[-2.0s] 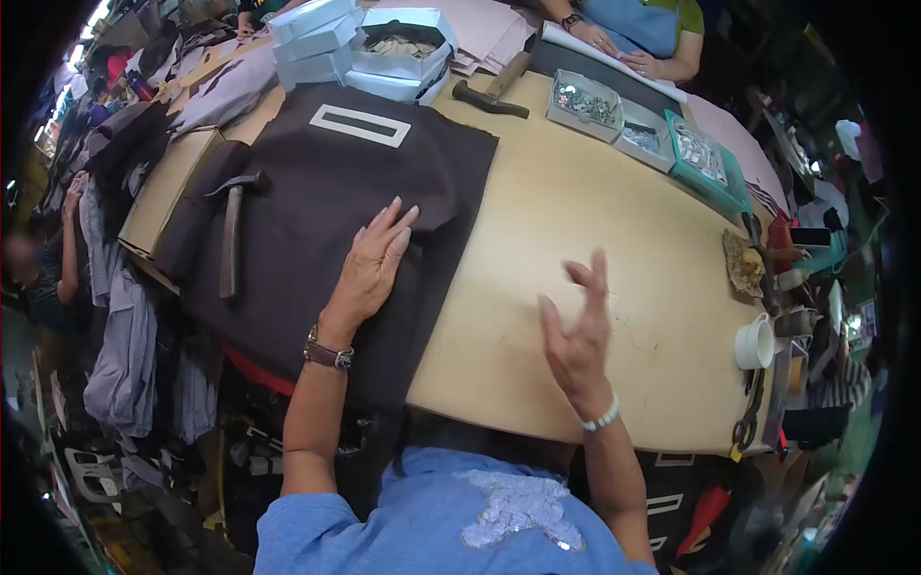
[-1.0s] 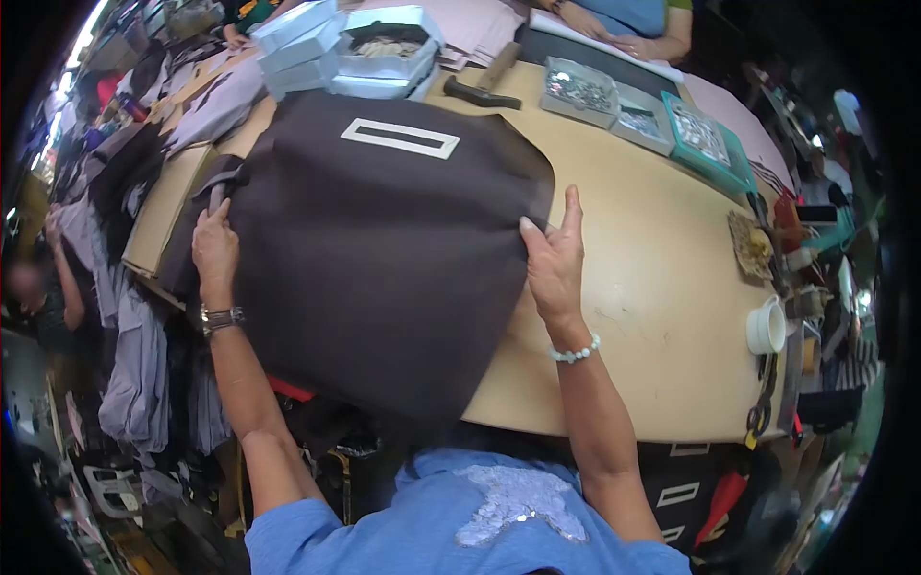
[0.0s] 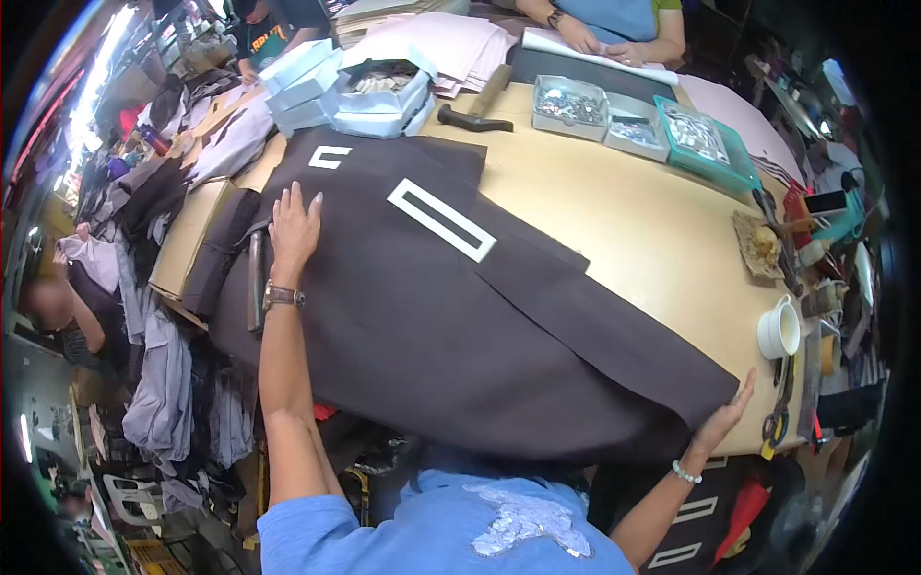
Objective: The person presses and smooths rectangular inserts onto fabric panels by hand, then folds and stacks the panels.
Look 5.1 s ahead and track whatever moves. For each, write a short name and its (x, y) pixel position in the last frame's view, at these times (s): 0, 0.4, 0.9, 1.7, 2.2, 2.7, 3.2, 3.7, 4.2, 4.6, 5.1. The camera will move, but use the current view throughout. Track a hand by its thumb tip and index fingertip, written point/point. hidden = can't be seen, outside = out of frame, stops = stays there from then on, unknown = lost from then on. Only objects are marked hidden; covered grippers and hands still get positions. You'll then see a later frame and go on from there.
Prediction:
dark brown fabric panel with white rectangular insert: (554, 359) (570, 359) (564, 365) (559, 368) (564, 369) (567, 376) (586, 381) (604, 361) (612, 381) stops
dark brown fabric panel with white rectangular insert: (396, 295) (403, 293) (370, 274) (357, 277) (361, 260) stops
claw hammer with dark handle: (256, 273) (256, 273) (256, 273) (256, 273) (194, 204) (264, 255) stops
left hand: (319, 198)/(293, 184) (350, 168)/(338, 165) (281, 176)/(268, 175) (258, 239)/(251, 244) (216, 183)/(204, 174) (367, 230)/(367, 213) (539, 418)/(567, 386) (562, 417)/(581, 380) (567, 365)/(585, 283) (564, 356)/(581, 286) unknown
right hand: (736, 390)/(752, 369) (734, 390)/(751, 366) (728, 385)/(750, 366) (727, 396)/(751, 366) (723, 397)/(747, 367) (728, 388)/(749, 368) (724, 324)/(750, 277) (705, 377)/(742, 348) (776, 349)/(799, 333) (775, 320)/(786, 339) (781, 366)/(771, 349)

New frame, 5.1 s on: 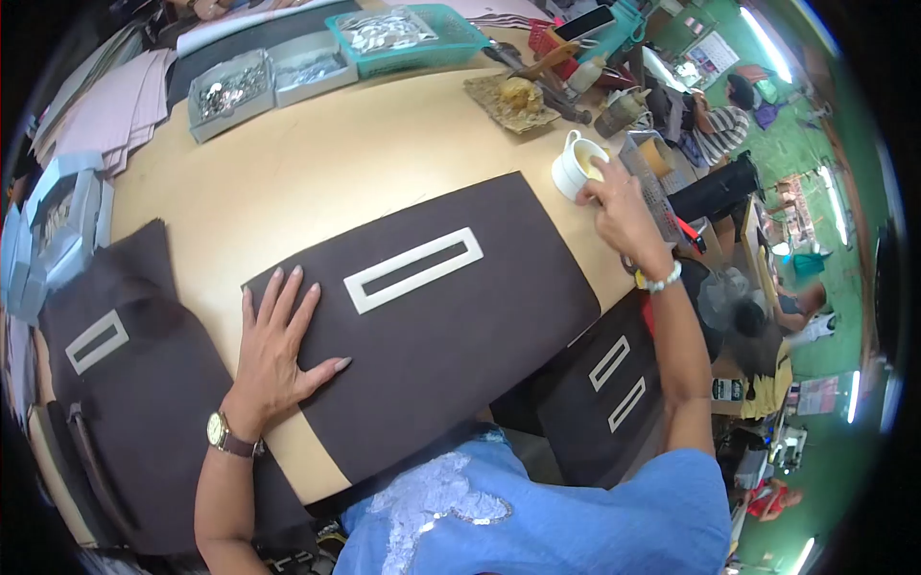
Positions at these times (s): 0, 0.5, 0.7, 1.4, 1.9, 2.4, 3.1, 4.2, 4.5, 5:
dark brown fabric panel with white rectangular insert: (432, 331) (432, 331) (432, 331) (432, 331) (432, 331) (432, 331) (432, 331) outside (319, 106) (397, 275)
right hand: (607, 208)/(584, 197) (497, 270)/(468, 232) (495, 270)/(479, 233) unknown

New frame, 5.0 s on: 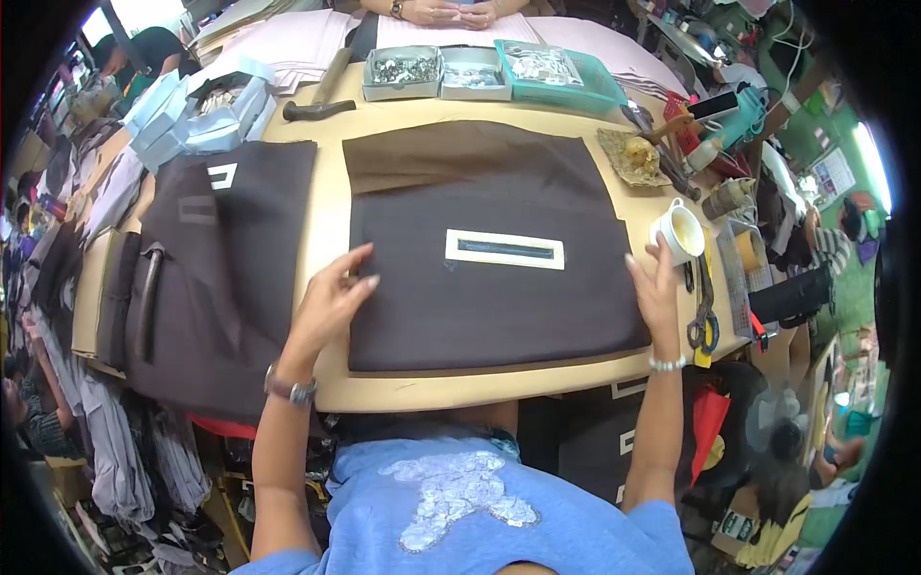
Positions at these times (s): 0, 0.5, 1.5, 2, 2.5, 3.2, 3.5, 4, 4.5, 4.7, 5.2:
dark brown fabric panel with white rectangular insert: (492, 266) (487, 236) (479, 220) (489, 230) (489, 230) (511, 280) (520, 273) (633, 399) (632, 437) (619, 435) (619, 435)
left hand: (377, 285)/(369, 251) (369, 195)/(364, 177) (389, 170)/(371, 131) (448, 369)/(432, 306) (362, 324)/(373, 300) (407, 219)/(394, 185) (406, 206)/(386, 199) (561, 362)/(591, 348) (594, 392)/(619, 368) (592, 383)/(615, 360) (540, 424)/(536, 396)
right hand: (635, 265)/(659, 232) (598, 171)/(611, 131) (572, 128)/(598, 97) (515, 332)/(551, 285) (614, 291)/(657, 274) (640, 292)/(688, 302) (628, 304)/(689, 308) (691, 452)/(714, 470) (693, 450)/(710, 459) (687, 443)/(708, 457) (696, 400)/(730, 419)

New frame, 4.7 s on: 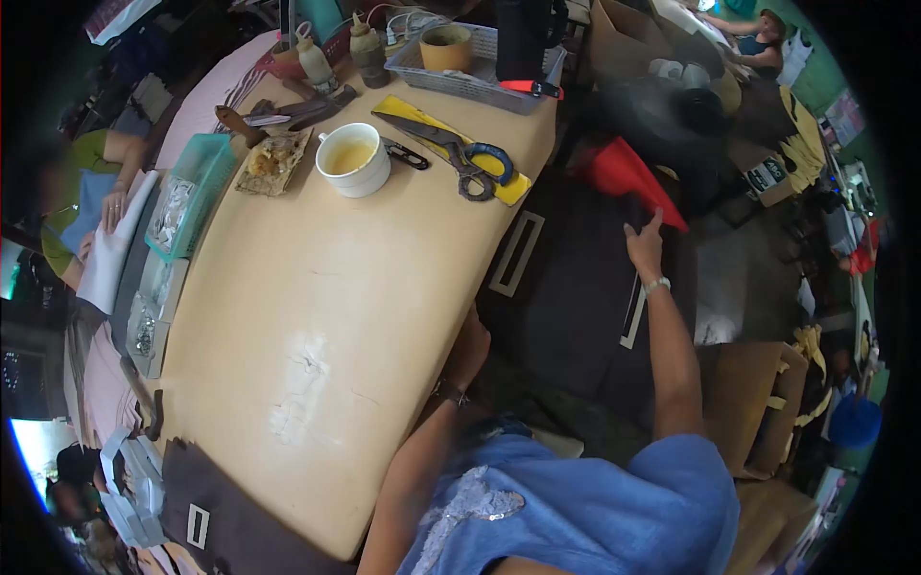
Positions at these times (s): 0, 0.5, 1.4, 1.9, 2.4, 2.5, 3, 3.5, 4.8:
dark brown fabric panel with white rectangular insert: (230, 525) (230, 525) (230, 525) (248, 553) (294, 488) (304, 463) (336, 410) (351, 408) (351, 408)
left hand: (473, 320)/(464, 283) (485, 388)/(464, 367) outside outside outside outside (263, 464)/(230, 443) (288, 466)/(266, 452) (296, 470)/(256, 445)
right hand: (627, 226)/(661, 207) (546, 237)/(602, 205) outside outside/(208, 571) (211, 400)/(193, 359) (242, 371)/(227, 326) (336, 293)/(325, 229) (338, 200)/(341, 148) (342, 355)/(303, 343)

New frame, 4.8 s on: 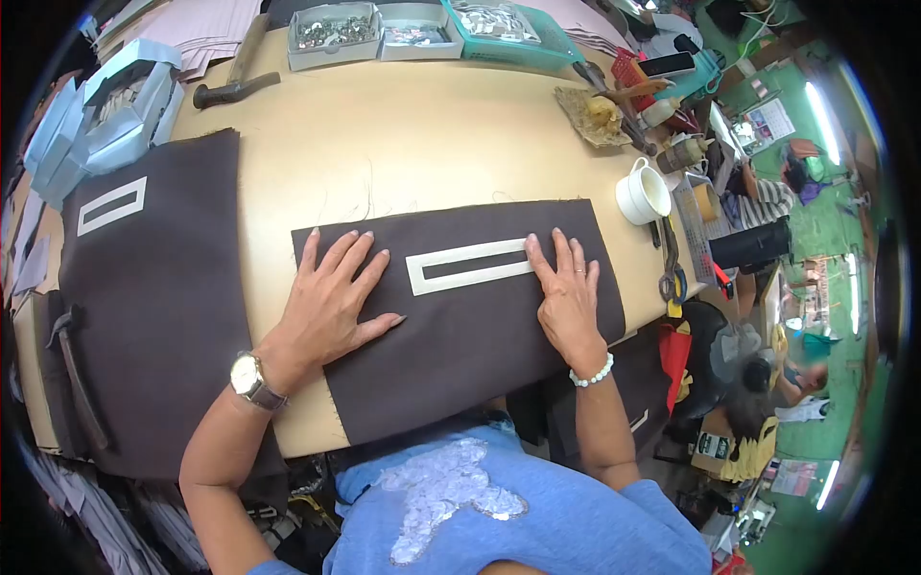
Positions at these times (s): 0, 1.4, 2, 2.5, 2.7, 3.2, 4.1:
dark brown fabric panel with white rectangular insert: (460, 323) (460, 323) (460, 323) (460, 323) (460, 323) (467, 302) (469, 28)
left hand: (390, 318)/(383, 254) (396, 334)/(378, 253) (392, 343)/(378, 223) (364, 354)/(371, 249) (380, 428)/(334, 357) (337, 369)/(333, 368) (212, 76)/(228, 39)
right hand: (553, 285)/(535, 243) (496, 294)/(481, 244) (439, 295)/(408, 247) (458, 311)/(410, 290) (549, 293)/(526, 255) (628, 298)/(648, 269) (695, 76)/(707, 50)

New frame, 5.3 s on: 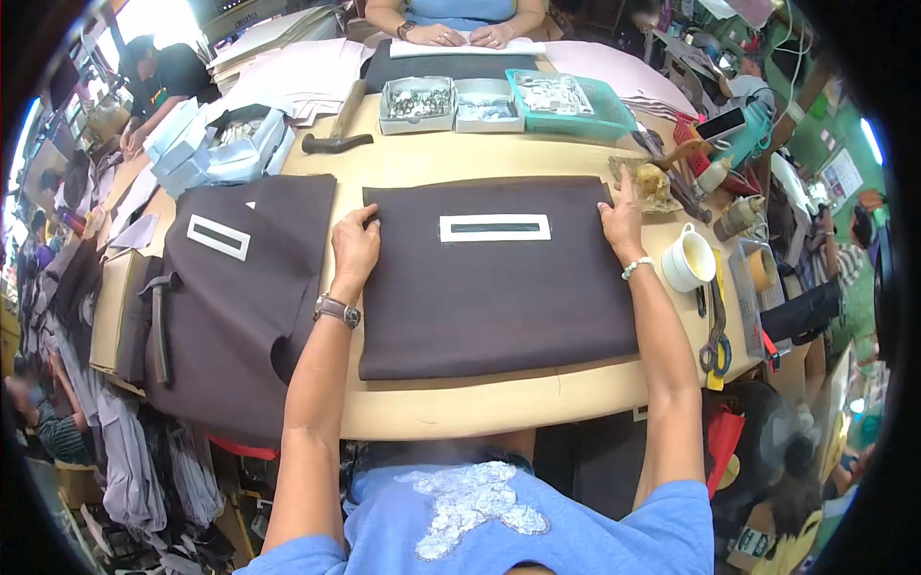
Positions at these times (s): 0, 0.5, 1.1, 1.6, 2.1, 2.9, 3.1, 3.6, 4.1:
dark brown fabric panel with white rectangular insert: (497, 280) (493, 271) (509, 289) (509, 289) (503, 287) (497, 291) (558, 361) (667, 511) (662, 487)
left hand: (374, 222)/(374, 207) (373, 217)/(370, 198) (463, 418)/(456, 363) (378, 392)/(391, 367) (408, 252)/(416, 222) (404, 224)/(441, 184) (457, 278)/(497, 277) (633, 465)/(660, 458) (622, 457)/(638, 442)
right hand: (603, 205)/(623, 166) (595, 192)/(618, 156) (474, 406)/(497, 355) (632, 346)/(678, 326) (643, 337)/(692, 320) (622, 345)/(677, 338) (671, 401)/(716, 410) (707, 527)/(726, 535) (676, 515)/(689, 526)

